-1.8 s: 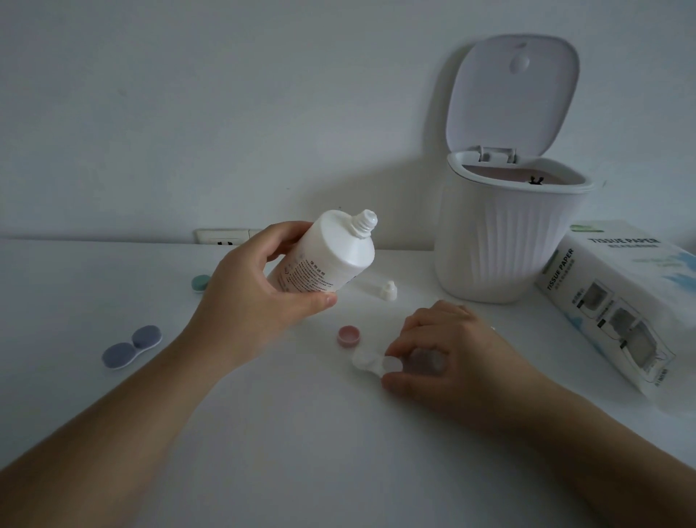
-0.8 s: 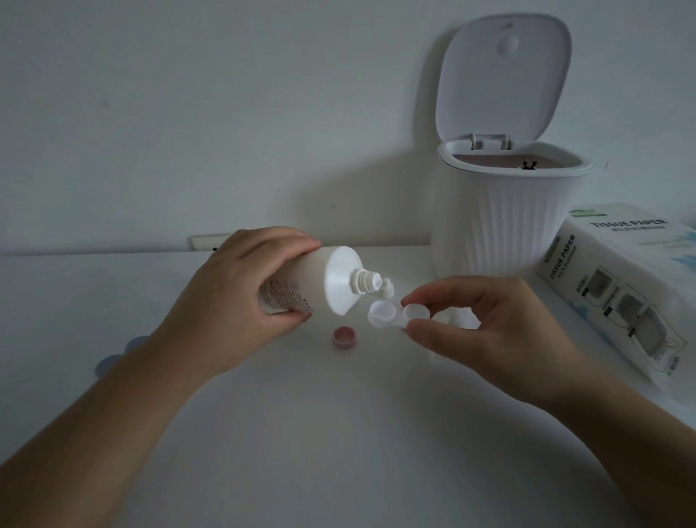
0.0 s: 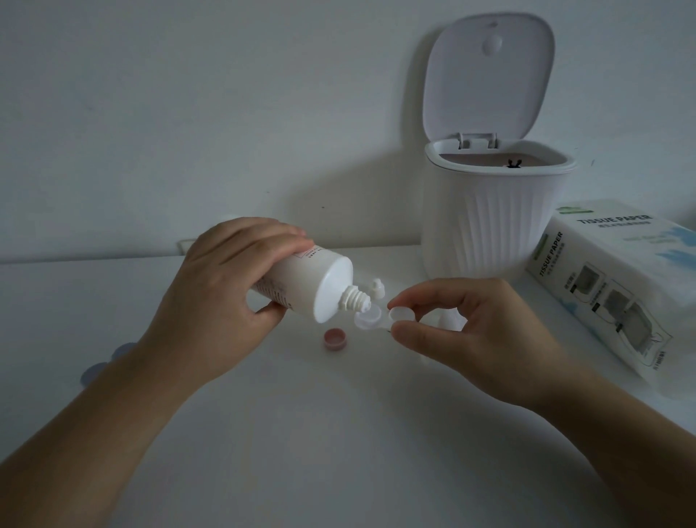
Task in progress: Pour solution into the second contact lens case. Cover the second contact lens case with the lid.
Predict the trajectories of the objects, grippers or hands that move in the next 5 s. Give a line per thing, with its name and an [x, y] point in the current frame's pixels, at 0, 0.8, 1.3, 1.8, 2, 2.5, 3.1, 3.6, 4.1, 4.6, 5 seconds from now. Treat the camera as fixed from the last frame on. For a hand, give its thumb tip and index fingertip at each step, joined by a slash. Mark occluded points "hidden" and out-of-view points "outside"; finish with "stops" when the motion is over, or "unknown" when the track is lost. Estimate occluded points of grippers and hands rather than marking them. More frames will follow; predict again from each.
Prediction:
white solution bottle: [296, 274] [289, 269] [289, 268] [289, 269] [290, 268] [289, 269] [282, 250] [277, 257] [274, 258] [271, 244] [271, 244]
left hand: [273, 302]/[302, 248] [271, 286]/[299, 243] [271, 283]/[297, 242] [271, 283]/[299, 244] [270, 286]/[299, 243] [273, 287]/[300, 242] [299, 294]/[280, 219] [296, 275]/[271, 227] [296, 268]/[245, 206] [375, 341]/[371, 295] [368, 336]/[368, 312]
right hand: [396, 325]/[389, 317] [394, 329]/[386, 315] [392, 328]/[386, 315] [392, 329]/[385, 319] [393, 326]/[387, 318] [392, 324]/[388, 314] [394, 319]/[388, 309] [393, 322]/[381, 303] stops

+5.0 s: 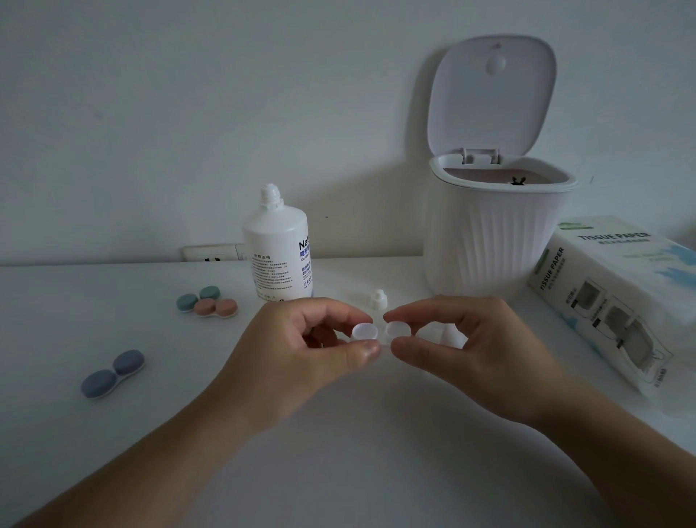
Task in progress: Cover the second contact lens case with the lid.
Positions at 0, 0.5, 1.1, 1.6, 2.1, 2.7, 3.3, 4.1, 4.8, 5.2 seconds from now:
white lens case base: [381, 333] [367, 329] [368, 333] [369, 334] [370, 334] [373, 334] [378, 338] [372, 330] [372, 328] [375, 333]
pink lens case lid: hidden [404, 333] [416, 304] [392, 307] [388, 328] [391, 328] [397, 336] [391, 324] [390, 322] [394, 327]
left hand: [374, 349]/[373, 324] [363, 337]/[363, 319] [365, 343]/[363, 323] [367, 343]/[363, 321] [373, 340]/[368, 314] [375, 350]/[369, 321] [377, 343]/[377, 324] [369, 341]/[366, 318] [370, 336]/[365, 315] [377, 340]/[370, 315]
right hand: [399, 342]/[384, 320] [394, 332]/[395, 307] [407, 310]/[403, 298] [399, 321]/[401, 304] [386, 338]/[373, 309] [393, 343]/[377, 319] [384, 358]/[391, 331] [388, 335]/[378, 316] [388, 342]/[379, 301] [384, 350]/[395, 325]

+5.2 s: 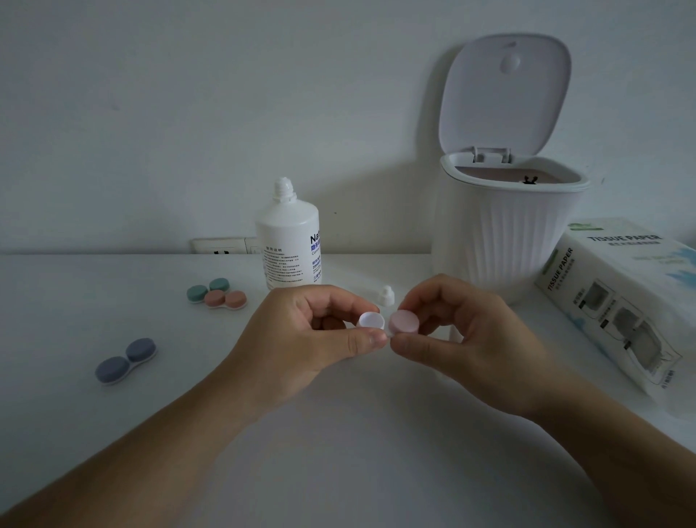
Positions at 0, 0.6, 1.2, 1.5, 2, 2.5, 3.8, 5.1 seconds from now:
pink lens case lid: hidden hidden hidden hidden [346, 342] [345, 343] [371, 312] [377, 316]
left hand: [387, 333]/[380, 309] [392, 331]/[384, 312] [390, 338]/[379, 317] [396, 339]/[381, 317] [359, 344]/[357, 312] [355, 342]/[368, 321] [387, 322]/[359, 310] [384, 335]/[380, 289]
right hand: [393, 344]/[404, 319] [397, 346]/[402, 329] [400, 342]/[388, 318] [401, 341]/[391, 320] [405, 335]/[393, 306] [405, 336]/[394, 312] [402, 331]/[391, 322] [400, 326]/[394, 320]

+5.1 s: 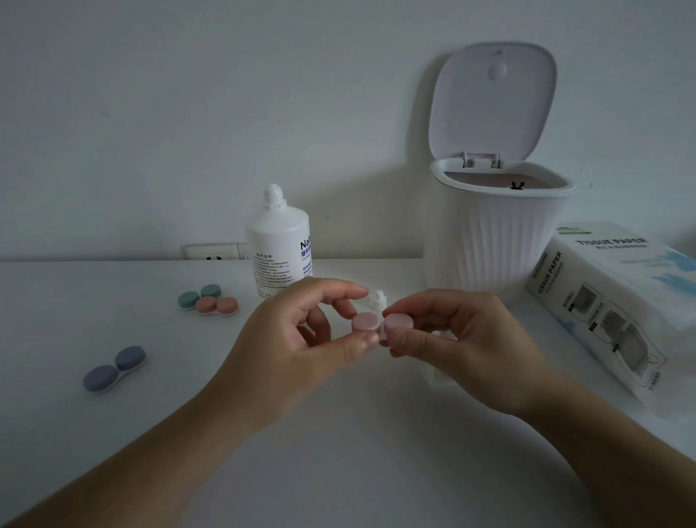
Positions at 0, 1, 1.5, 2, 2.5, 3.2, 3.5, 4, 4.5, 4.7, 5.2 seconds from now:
white lens case base: [382, 331] [382, 332] [381, 333] [380, 333] [380, 333] [381, 333] [379, 338] [378, 343] [378, 350] [367, 353] [186, 379]
pink lens case lid: [365, 322] [365, 327] [364, 328] [364, 329] [364, 327] [363, 329] [361, 336] [362, 341] [362, 349] [351, 352] [171, 377]
pink lens case lid: [398, 322] [398, 323] [396, 324] [396, 324] [397, 324] [396, 326] [394, 332] [394, 335] [393, 344] [381, 345] [203, 367]
left hand: [372, 340]/[369, 295] [379, 349]/[373, 307] [379, 344]/[364, 309] [381, 347]/[362, 326] [374, 342]/[370, 317] [376, 345]/[363, 332] [372, 349]/[364, 332] [372, 361]/[368, 341] [368, 367]/[369, 347] [358, 367]/[353, 352] [190, 385]/[182, 378]
right hand: [389, 332]/[383, 326] [394, 335]/[384, 323] [391, 336]/[381, 322] [392, 337]/[380, 320] [391, 335]/[381, 321] [390, 338]/[380, 325] [390, 349]/[377, 325] [391, 354]/[378, 329] [383, 363]/[374, 345] [385, 351]/[381, 319] [387, 373]/[380, 356]

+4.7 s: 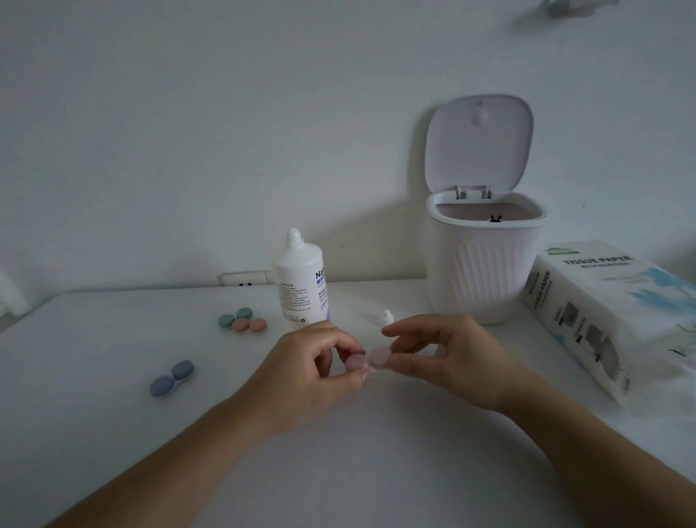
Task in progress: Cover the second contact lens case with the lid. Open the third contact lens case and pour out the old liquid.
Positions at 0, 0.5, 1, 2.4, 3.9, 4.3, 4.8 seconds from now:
white lens case base: [368, 363] [231, 383] [215, 377] [224, 376] stops
pink lens case lid: [356, 361] [219, 383] [202, 377] [213, 380] stops
pink lens case lid: [380, 356] [243, 375] [227, 369] [232, 365] stops
coral lens case: [249, 324] [249, 324] [249, 324] [239, 323] [381, 375] stops
coral lens case lid: [257, 324] [257, 324] [257, 324] [249, 319] [393, 372] stops
left hand: [364, 375]/[360, 363] [231, 391]/[225, 385] [229, 384]/[211, 379] [236, 327]/[226, 329] [382, 392]/[374, 373] [381, 401]/[376, 383] [378, 394]/[377, 374]
right hand: [386, 362]/[384, 335] [391, 381]/[385, 366] [392, 386]/[386, 371] [394, 377]/[389, 365] [386, 393]/[388, 370] [386, 392]/[385, 378] [387, 387]/[378, 360]

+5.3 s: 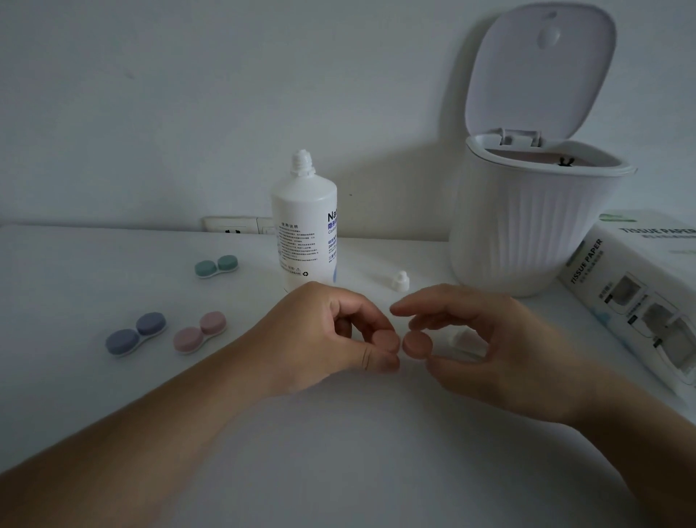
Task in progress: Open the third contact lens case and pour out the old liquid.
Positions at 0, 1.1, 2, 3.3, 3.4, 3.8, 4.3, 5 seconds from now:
coral lens case: [401, 344] [404, 351] [400, 345] [403, 331] stops
coral lens case lid: [418, 344] [422, 351] [423, 323] hidden hidden hidden hidden hidden
left hand: [399, 366]/[397, 339] [399, 373]/[402, 344] [398, 365]/[392, 345] [403, 343]/[402, 324] [401, 342]/[402, 327] [415, 337]/[397, 318] [399, 337]/[407, 300] [403, 339]/[399, 322]
right hand: [423, 363]/[398, 319] [416, 360]/[409, 349] [425, 336]/[407, 303] [417, 350]/[405, 327] [417, 348]/[405, 327] [425, 342]/[410, 323] [418, 343]/[411, 324] [420, 344]/[409, 326]

